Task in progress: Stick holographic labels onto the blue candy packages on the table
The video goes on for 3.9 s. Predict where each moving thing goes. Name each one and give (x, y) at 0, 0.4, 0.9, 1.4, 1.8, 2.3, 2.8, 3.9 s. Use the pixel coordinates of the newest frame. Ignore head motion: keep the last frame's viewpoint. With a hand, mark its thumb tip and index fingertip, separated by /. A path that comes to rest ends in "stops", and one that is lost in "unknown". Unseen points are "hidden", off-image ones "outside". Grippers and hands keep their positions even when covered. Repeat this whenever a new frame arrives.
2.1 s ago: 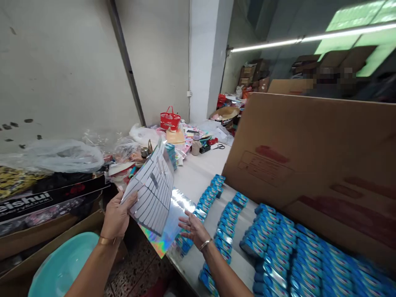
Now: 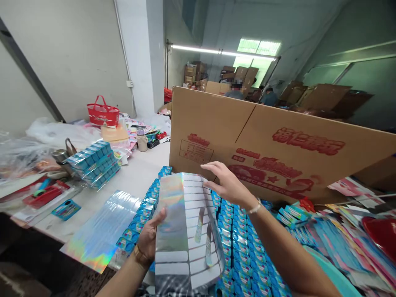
partly used holographic label sheet: (186, 231) (176, 230) (179, 230) (173, 227) (173, 233) (175, 232) (209, 240) (209, 253)
holographic label strip: (199, 225) (199, 225) (201, 231) (236, 182) (241, 184) (249, 187) (248, 193) (151, 184)
holographic label strip: (209, 245) (209, 245) (209, 245) (209, 245) (205, 246) (216, 237) (234, 230) (139, 202)
left hand: (167, 209)/(182, 215) (161, 208)/(175, 211) (162, 209)/(177, 212) (153, 207)/(162, 207) (156, 210)/(173, 205) (157, 206)/(171, 207) (198, 221)/(204, 227) (138, 201)/(137, 204)
right hand: (205, 185)/(199, 170) (202, 209)/(197, 199) (204, 214)/(202, 219) (220, 220)/(222, 200) (209, 234)/(216, 203) (225, 231)/(243, 205) (248, 225)/(257, 206) (146, 200)/(158, 195)

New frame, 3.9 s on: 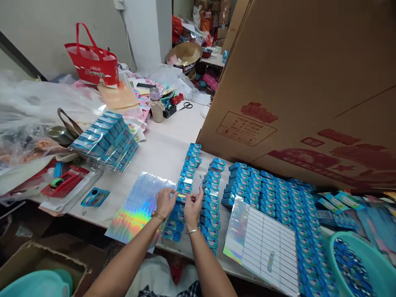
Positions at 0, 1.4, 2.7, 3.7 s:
holographic label strip: (202, 181) (179, 201) (179, 194) hidden
left hand: (177, 192)/(177, 195) (164, 186)/(177, 192) (175, 194)/(175, 196) (256, 251)/(256, 237)
right hand: (190, 195)/(201, 187) (185, 204)/(183, 201) (185, 197)/(185, 200) (290, 260)/(289, 253)

